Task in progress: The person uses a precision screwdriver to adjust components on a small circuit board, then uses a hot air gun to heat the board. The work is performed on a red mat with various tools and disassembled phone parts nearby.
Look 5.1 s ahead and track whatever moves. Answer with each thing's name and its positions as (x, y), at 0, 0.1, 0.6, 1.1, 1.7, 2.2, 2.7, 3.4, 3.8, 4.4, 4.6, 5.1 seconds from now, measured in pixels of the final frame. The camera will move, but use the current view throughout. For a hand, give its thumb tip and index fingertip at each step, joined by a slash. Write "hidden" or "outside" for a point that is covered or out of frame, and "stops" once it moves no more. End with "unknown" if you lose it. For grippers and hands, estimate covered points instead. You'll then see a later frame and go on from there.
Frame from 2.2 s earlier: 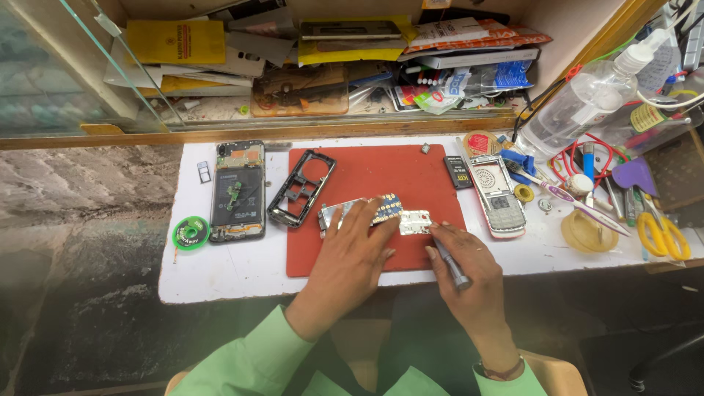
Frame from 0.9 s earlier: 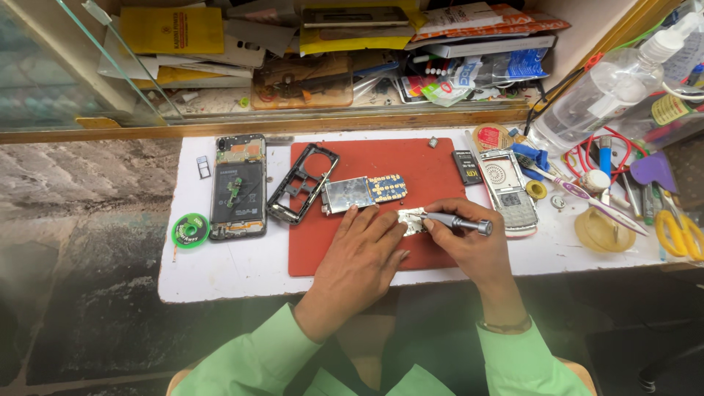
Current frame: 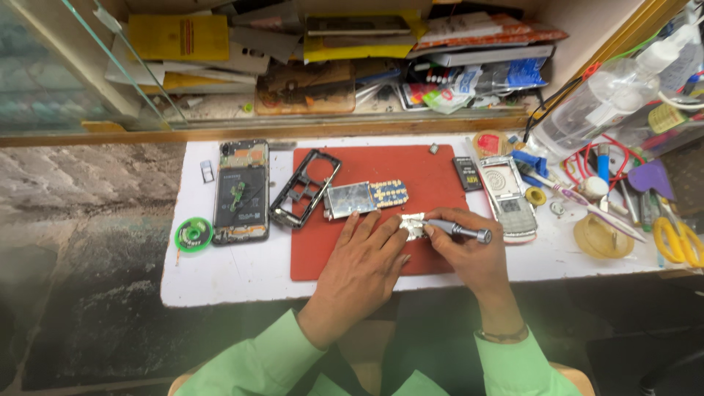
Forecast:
silver precision screwdriver: (456, 230) (454, 230) (456, 230) (455, 230) (454, 238) (445, 237) (441, 237) (463, 243) (462, 243) (465, 243) (466, 243) (457, 239)
right hand: (429, 230)/(428, 215) (429, 230)/(428, 216) (429, 230)/(428, 216) (429, 231)/(428, 217) (430, 237)/(433, 220) (422, 239)/(424, 218) (422, 239)/(422, 219) (438, 244)/(442, 226) (439, 242)/(441, 224) (442, 242)/(445, 226) (443, 243)/(445, 227) (433, 236)/(436, 218)

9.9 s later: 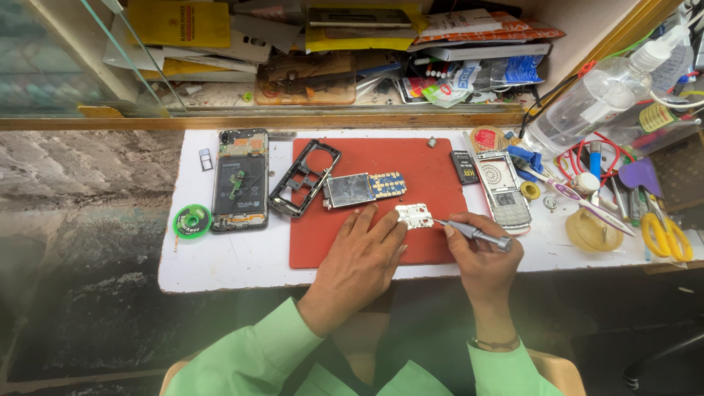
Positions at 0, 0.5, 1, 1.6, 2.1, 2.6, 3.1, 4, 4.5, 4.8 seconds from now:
silver precision screwdriver: (473, 232) (466, 206) (460, 214) (475, 206) (482, 206) stops
white keypad dome sheet: (415, 216) (411, 211) (396, 216) stops
thin metal tweezers: hidden hidden hidden (465, 147) (465, 147) (461, 141) (500, 123) (425, 186) stops
black phone mid-frame: (305, 179) (305, 179) (305, 179) (299, 167) stops
white phone front housing: (504, 192) (504, 192) (504, 192) (511, 181) (497, 172) (496, 181) (495, 190) (501, 186) stops
left hand: (402, 249)/(400, 223) (401, 247)/(402, 217) (386, 230)/(379, 204) (366, 203)/(363, 168) (366, 205)/(364, 171) stops
right hand: (450, 229)/(455, 216) (444, 200)/(444, 188) (430, 204)/(427, 198) (464, 197)/(466, 184) (483, 165)/(485, 153) (477, 154)/(475, 133) (491, 127)/(493, 98) (393, 184)/(392, 171) stops

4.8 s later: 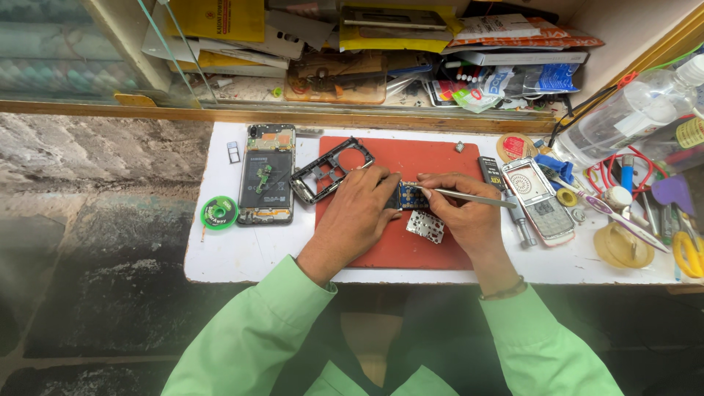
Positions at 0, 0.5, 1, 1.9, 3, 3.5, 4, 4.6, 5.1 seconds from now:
thin metal tweezers: (463, 197) (463, 195) (464, 194) (465, 194) (469, 192) (474, 191) stops
right hand: (428, 193)/(425, 183) (428, 191)/(425, 182) (429, 191)/(425, 183) (430, 190)/(427, 183) (433, 189)/(430, 182) (437, 187)/(435, 180) (436, 187)/(434, 182) (438, 186)/(437, 181) (441, 186)/(440, 181)

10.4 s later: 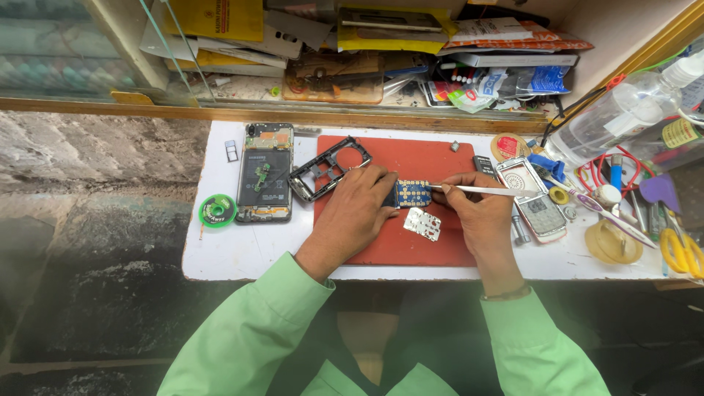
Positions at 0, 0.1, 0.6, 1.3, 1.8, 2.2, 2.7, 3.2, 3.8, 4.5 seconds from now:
thin metal tweezers: (484, 190) (484, 190) (484, 190) (485, 190) (485, 190) (478, 225) (457, 219) (458, 219) stops
right hand: (447, 187)/(447, 182) (447, 187)/(447, 183) (448, 187)/(448, 183) (449, 184)/(450, 182) (450, 185)/(450, 181) (437, 209)/(436, 201) (423, 207)/(422, 195) (424, 206)/(423, 195) (424, 204)/(425, 194) (425, 201)/(426, 190)

